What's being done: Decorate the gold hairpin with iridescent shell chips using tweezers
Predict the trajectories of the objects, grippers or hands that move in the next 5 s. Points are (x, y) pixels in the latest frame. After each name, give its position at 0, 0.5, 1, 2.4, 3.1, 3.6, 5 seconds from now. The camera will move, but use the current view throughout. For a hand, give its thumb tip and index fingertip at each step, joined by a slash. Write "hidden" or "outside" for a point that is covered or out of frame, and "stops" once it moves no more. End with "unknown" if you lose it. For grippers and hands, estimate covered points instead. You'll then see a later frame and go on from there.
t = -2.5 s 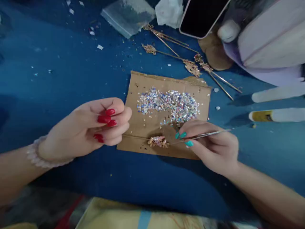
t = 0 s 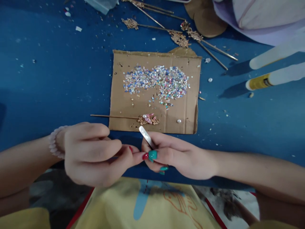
metal tweezers: (151, 142) (151, 140) (153, 141) (156, 139) (158, 138) (208, 119) (177, 102)
right hand: (144, 157)/(150, 158) (140, 156)/(154, 156) (142, 152)/(155, 154) (147, 148)/(155, 151) (151, 150)/(156, 150) (188, 129)/(173, 140) (158, 104)/(154, 109)

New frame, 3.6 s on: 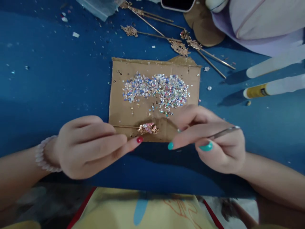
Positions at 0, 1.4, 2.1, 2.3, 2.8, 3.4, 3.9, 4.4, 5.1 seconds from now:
metal tweezers: (212, 137) (177, 111) (182, 112) (181, 111) (180, 112) (182, 112) (182, 113) stops
left hand: (122, 134)/(122, 145) (127, 143)/(139, 115) (129, 153)/(142, 117) (130, 153)/(143, 118) (130, 152)/(144, 118) (129, 153)/(142, 118) (129, 154)/(142, 119) stops
right hand: (191, 148)/(174, 154) (158, 113)/(154, 118) (161, 122)/(161, 116) (164, 120)/(162, 117) (163, 121)/(161, 119) (164, 119)/(162, 121) (163, 124)/(165, 125) (164, 120)/(162, 126) (164, 124)/(164, 124)

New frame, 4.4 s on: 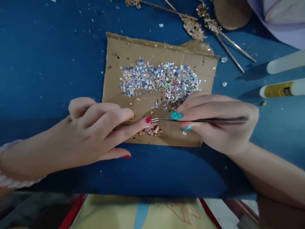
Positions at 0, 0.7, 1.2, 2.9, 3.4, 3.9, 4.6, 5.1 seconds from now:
metal tweezers: (200, 120) (202, 119) (203, 120) (210, 111) (205, 110) (204, 110) (216, 101) (211, 105)
right hand: (174, 124)/(172, 132) (174, 129)/(174, 129) (176, 136)/(181, 132) (182, 109)/(181, 112) (180, 108)/(180, 112) (180, 108)/(178, 113) (186, 100)/(188, 97) (185, 102)/(182, 109)

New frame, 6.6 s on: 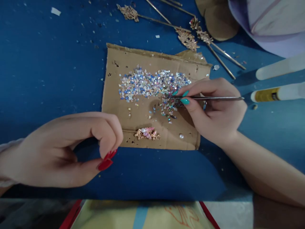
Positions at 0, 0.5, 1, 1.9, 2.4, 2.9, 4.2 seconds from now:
metal tweezers: (206, 98) (206, 99) (210, 126) (200, 133) (201, 132) (197, 129) (207, 115)
gold hairpin with pink chips and pearl: (145, 134) (145, 134) (144, 131) (142, 128) stops
right hand: (179, 96)/(180, 98) (179, 97)/(180, 99) (183, 123)/(183, 128) (177, 129)/(178, 133) (175, 128)/(176, 134) (174, 125)/(175, 130) (179, 113)/(181, 120)

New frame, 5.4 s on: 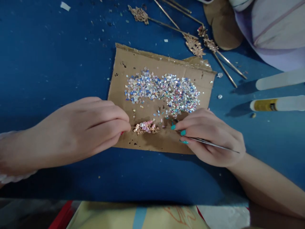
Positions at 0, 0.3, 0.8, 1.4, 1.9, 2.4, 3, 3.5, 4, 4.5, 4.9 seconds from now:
metal tweezers: (203, 141) (202, 143) (201, 143) (198, 152) (195, 151) (195, 152) (195, 151) (200, 153) (188, 156) (193, 147) (198, 141)
left hand: (113, 127)/(129, 128) (113, 129)/(129, 129) (114, 128)/(129, 129) (116, 130)/(129, 128) (120, 133)/(124, 129) (119, 132)/(126, 129) (119, 133)/(126, 130) (122, 150)/(143, 143) (118, 159)/(139, 147) (126, 166)/(144, 149) (123, 165)/(148, 150)
right hand: (179, 138)/(180, 140) (176, 139)/(179, 141) (176, 139)/(178, 141) (170, 143)/(172, 148) (167, 144)/(170, 142) (167, 144)/(170, 143) (167, 143)/(171, 143) (171, 154)/(172, 149) (165, 156)/(165, 153) (166, 149)/(166, 148) (179, 146)/(177, 145)

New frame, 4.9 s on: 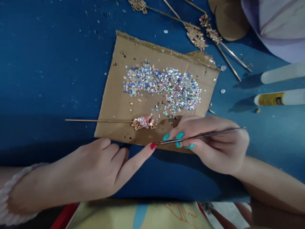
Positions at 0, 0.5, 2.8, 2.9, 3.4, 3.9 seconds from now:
metal tweezers: (199, 136) (206, 135) (196, 149) (192, 152) stops
right hand: (180, 142)/(177, 142) (181, 147)/(181, 143) (170, 151)/(171, 149) (168, 154)/(167, 151) (168, 153)/(168, 152) (170, 154)/(168, 156)

